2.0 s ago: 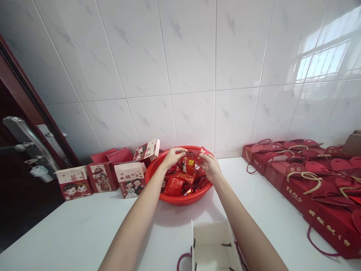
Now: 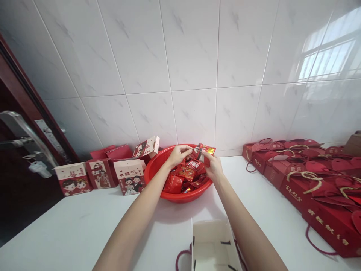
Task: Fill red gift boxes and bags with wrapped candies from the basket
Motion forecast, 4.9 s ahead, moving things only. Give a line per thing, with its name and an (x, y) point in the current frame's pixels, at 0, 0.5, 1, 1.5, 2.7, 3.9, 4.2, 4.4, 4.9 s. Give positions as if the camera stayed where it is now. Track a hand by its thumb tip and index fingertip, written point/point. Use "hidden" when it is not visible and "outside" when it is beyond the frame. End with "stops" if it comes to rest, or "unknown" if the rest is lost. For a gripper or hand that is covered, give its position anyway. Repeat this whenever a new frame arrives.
large red snack packet with wedding couple print: (206, 151) (212, 152) (211, 152) (211, 152) (210, 152) (218, 167) (255, 174) (256, 178) (241, 181)
small red and brown wrapped candies: hidden hidden hidden hidden hidden (194, 166) (204, 211) (209, 236) (216, 247)
left hand: (195, 151)/(194, 151) (193, 176)/(193, 171) (190, 167)/(193, 170) (184, 170)/(181, 169) (187, 172)/(186, 172) (198, 174)/(200, 161) (200, 218)/(207, 198) (208, 246)/(218, 243) (217, 260)/(227, 249)
right hand: (201, 151)/(202, 149) (207, 148)/(210, 150) (206, 149)/(208, 150) (204, 149)/(207, 149) (204, 149)/(207, 149) (209, 164)/(209, 157) (236, 165)/(235, 156) (238, 170)/(237, 159) (226, 170)/(227, 173)

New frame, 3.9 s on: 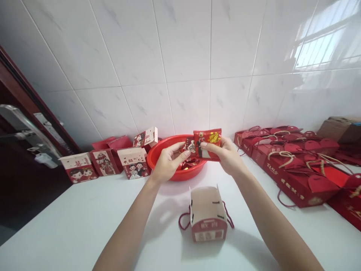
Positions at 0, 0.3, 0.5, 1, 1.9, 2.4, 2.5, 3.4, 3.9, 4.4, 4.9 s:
red gift box with cord handles: (208, 216) (208, 216) (208, 216) (208, 216) (207, 214) (196, 198) (195, 198) (196, 198) (194, 195) (200, 195) (198, 194)
large red snack packet with wedding couple print: (208, 144) (230, 143) (231, 145) (222, 149) (208, 181) (200, 190) (199, 189) (196, 196) (191, 200) (196, 192) (196, 192)
small red and brown wrapped candies: (189, 147) (198, 178) (202, 195) (206, 201) (204, 217) hidden hidden hidden hidden hidden hidden
left hand: (193, 151)/(194, 143) (195, 182)/(200, 170) (200, 199)/(208, 198) (207, 206)/(215, 202) (196, 200)/(194, 200) (184, 191)/(194, 187) (182, 190)/(194, 185) (180, 188)/(194, 184) (182, 190)/(195, 187) (184, 186)/(196, 179) (192, 185)/(189, 190)
right hand: (201, 142)/(201, 139) (219, 140)/(219, 134) (220, 143)/(221, 136) (212, 144)/(214, 148) (206, 182)/(208, 183) (207, 184)/(209, 184) (207, 183)/(208, 183) (201, 190)/(193, 194) (208, 204)/(211, 213) (207, 190)/(191, 193) (207, 191)/(203, 184)

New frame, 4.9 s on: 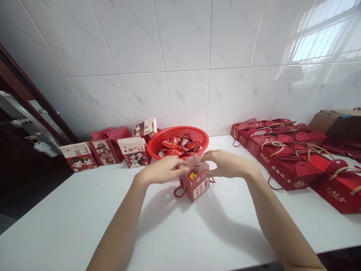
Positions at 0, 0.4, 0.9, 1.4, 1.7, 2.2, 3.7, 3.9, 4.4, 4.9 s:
red gift box with cord handles: (195, 181) (194, 183) (198, 183) (199, 185) (199, 185) (200, 183) (222, 195) (230, 195) (321, 206) (321, 194)
left hand: (190, 169)/(188, 175) (189, 168)/(192, 171) (196, 169)/(199, 153) (194, 170)/(193, 172) (199, 168)/(192, 179) (198, 176)/(199, 171) (232, 155)/(232, 149) (246, 170)/(244, 158) (229, 185)/(230, 177) (207, 190)/(207, 185)
right hand: (204, 174)/(200, 170) (201, 185)/(198, 185) (203, 176)/(204, 179) (204, 174)/(205, 170) (202, 175)/(205, 170) (206, 176)/(202, 172) (217, 171)/(217, 160) (228, 174)/(230, 170) (353, 174)/outside (331, 170)/(334, 169)

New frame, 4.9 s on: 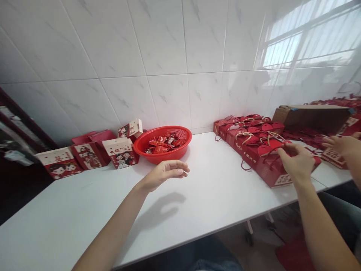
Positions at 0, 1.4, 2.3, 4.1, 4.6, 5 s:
red gift box with cord handles: (275, 167) (224, 133) stops
left hand: (185, 171)/(187, 170) (141, 186)/(140, 186) (143, 189)/(145, 190) (134, 178)/(140, 180) (104, 139)/(106, 136) (107, 147)/(109, 144)
right hand: (278, 148)/(280, 147) (187, 195)/(183, 198) (187, 203)/(182, 205) unknown

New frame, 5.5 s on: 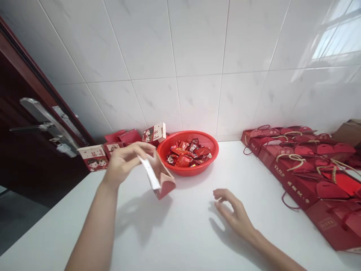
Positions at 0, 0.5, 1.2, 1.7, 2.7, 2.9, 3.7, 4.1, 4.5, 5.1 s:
cream and red gift bag with cartoon couple: (159, 175) (195, 195) stops
bunch of red and white wrapped candies: hidden hidden hidden hidden (210, 143) (210, 143) (217, 140) (214, 144) (208, 143) (208, 138)
left hand: (146, 156)/(142, 162) (188, 176)/(192, 182) (189, 176)/(191, 181) (190, 147)/(193, 150) (209, 140)/(208, 139) (204, 132)/(206, 135) (202, 134)/(202, 136) (192, 146)/(196, 145) (189, 155)/(195, 154) (194, 153)/(194, 155)
right hand: (217, 202)/(213, 197) (201, 187)/(200, 173) (200, 181)/(195, 189) (201, 168)/(196, 172) (211, 146)/(209, 142) (211, 148)/(209, 145) (216, 144)/(216, 143) (211, 148)/(212, 146) (204, 145)/(206, 144) (205, 138)/(207, 139)

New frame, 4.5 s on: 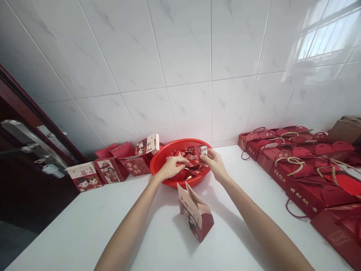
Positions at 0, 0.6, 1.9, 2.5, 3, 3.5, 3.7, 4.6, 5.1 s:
bunch of red and white wrapped candies: (203, 152) (203, 146) stops
left hand: (185, 166)/(191, 165) (190, 163)/(190, 165) (192, 152)/(189, 146) (194, 158)/(194, 150) (183, 180)/(190, 169) (187, 179)/(188, 173) (186, 177)/(191, 170) (187, 177)/(194, 175) (191, 161)/(191, 153)
right hand: (199, 155)/(201, 153) (200, 147)/(203, 147) (198, 146)/(198, 146) (201, 144)/(201, 144) (202, 144)/(203, 144) (201, 145)/(203, 144) stops

